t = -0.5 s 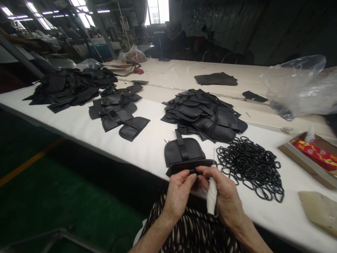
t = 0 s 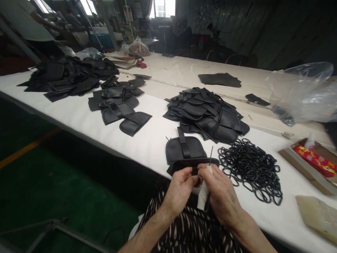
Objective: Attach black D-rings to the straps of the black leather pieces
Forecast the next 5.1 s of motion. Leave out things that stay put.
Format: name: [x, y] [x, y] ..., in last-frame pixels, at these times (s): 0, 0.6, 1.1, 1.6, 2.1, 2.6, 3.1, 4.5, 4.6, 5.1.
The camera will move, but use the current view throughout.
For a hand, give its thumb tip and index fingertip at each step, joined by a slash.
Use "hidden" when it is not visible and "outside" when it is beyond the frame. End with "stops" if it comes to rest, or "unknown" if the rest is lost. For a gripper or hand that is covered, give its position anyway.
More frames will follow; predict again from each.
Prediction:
awl with white wrapped handle: [205, 185] [204, 185] [204, 180] [203, 186] [199, 186] [196, 187] [204, 195] [209, 190] [209, 191] [207, 195]
left hand: [201, 176]/[201, 179] [201, 175]/[203, 180] [197, 177]/[205, 173] [197, 180]/[200, 180] [196, 170]/[195, 173] [194, 176]/[192, 179] [192, 162]/[197, 168] [194, 178]/[203, 189] [194, 179]/[203, 189] [200, 178]/[206, 184]
right hand: [206, 177]/[200, 184] [207, 179]/[198, 183] [203, 174]/[198, 176] [203, 177]/[200, 183] [197, 177]/[192, 181] [202, 179]/[193, 183] [209, 185]/[198, 184] [204, 175]/[202, 174] [204, 176]/[201, 175] [207, 179]/[202, 179]

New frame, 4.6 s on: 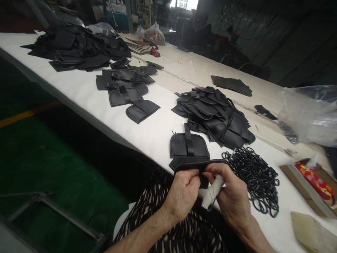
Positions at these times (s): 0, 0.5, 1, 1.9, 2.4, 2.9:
awl with white wrapped handle: [213, 191] [212, 195] [233, 198] [232, 201] [232, 200] [233, 192]
black leather piece with strap: [200, 166] [199, 166] [199, 177] [200, 179] [199, 178] [200, 174]
left hand: [200, 177]/[208, 188] [208, 176]/[211, 184] [203, 185]/[206, 196] [207, 190]/[205, 196] [203, 188]/[205, 191] [204, 183]/[207, 188]
right hand: [209, 175]/[208, 174] [212, 179]/[208, 178] [219, 179]/[226, 185] [218, 183]/[224, 187] [219, 183]/[224, 187] [219, 177]/[226, 180]

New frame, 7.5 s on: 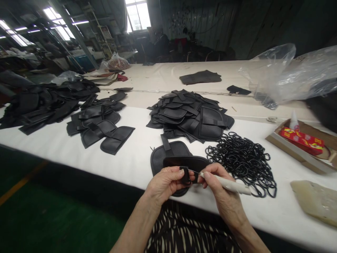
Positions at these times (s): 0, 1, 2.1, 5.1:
awl with white wrapped handle: [224, 183] [237, 196] [204, 209] hidden
black leather piece with strap: [187, 167] [189, 167] [187, 169] [101, 121]
black leather piece with strap: [117, 140] [117, 140] [117, 140] [133, 151]
left hand: [187, 172]/[191, 173] [187, 170]/[188, 175] [184, 171]/[184, 175] [123, 141]/[120, 140]
right hand: [204, 173]/[204, 179] [214, 185]/[213, 186] [191, 194]/[190, 193] unknown

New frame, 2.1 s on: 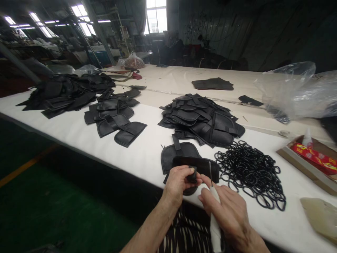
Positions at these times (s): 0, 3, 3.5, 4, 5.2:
awl with white wrapped handle: [215, 207] hidden hidden hidden [249, 245]
black leather piece with strap: [196, 169] [116, 113] stops
black leather piece with strap: [130, 134] [144, 146] [143, 145] [161, 183] [199, 205]
left hand: [196, 170]/[196, 174] [136, 135]/[133, 134] [139, 132]/[139, 131] [152, 164]/[149, 158] [176, 194]/[180, 192]

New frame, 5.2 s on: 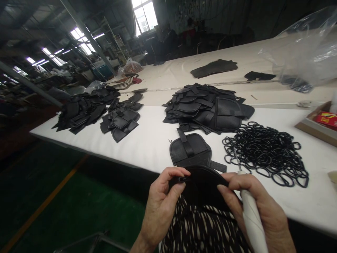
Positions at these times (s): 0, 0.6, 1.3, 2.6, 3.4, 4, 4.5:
awl with white wrapped handle: [252, 216] [250, 212] [244, 199] [227, 197] [271, 197] [267, 208] [261, 214]
black leather piece with strap: [203, 187] [206, 188] [205, 205] [198, 215] [226, 213] [227, 213] [227, 209]
left hand: [182, 180]/[185, 177] [186, 187]/[191, 185] [192, 171]/[194, 165] [205, 176]/[207, 168] [214, 188]/[217, 180] [212, 189]/[222, 190] [211, 186]/[220, 186]
right hand: [223, 188]/[229, 195] [225, 184]/[230, 188] [222, 184]/[227, 186] [207, 182]/[213, 183] [238, 181]/[249, 182] [234, 186]/[248, 191] [233, 190]/[245, 195]

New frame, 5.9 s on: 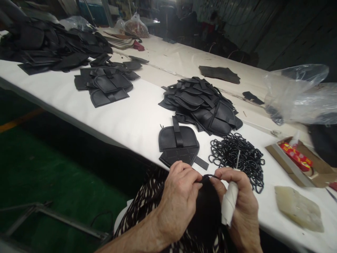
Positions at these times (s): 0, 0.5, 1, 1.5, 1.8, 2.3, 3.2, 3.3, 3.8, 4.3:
awl with white wrapped handle: [230, 199] [225, 192] [226, 186] [222, 188] [222, 193] [222, 184] [222, 175] [222, 175] [219, 176] [220, 180]
black leather piece with strap: [204, 211] [203, 206] [202, 201] [199, 199] [198, 202] [200, 208] [205, 203] [205, 203] [204, 204] [201, 203]
left hand: [194, 182]/[203, 187] [199, 182]/[203, 183] [199, 179]/[204, 179] [193, 174]/[199, 175] [194, 174]/[201, 178] [194, 178]/[198, 180] [188, 181]/[192, 164] [188, 180]/[192, 163] [190, 175]/[192, 161] [192, 174]/[193, 172]
right hand: [215, 180]/[221, 180] [211, 174]/[218, 176] [210, 169]/[217, 171] [206, 174]/[214, 176] [205, 177]/[212, 179] [202, 173]/[211, 175] [204, 164]/[214, 168] [204, 164]/[214, 168] [202, 163]/[212, 168] [204, 166]/[214, 171]

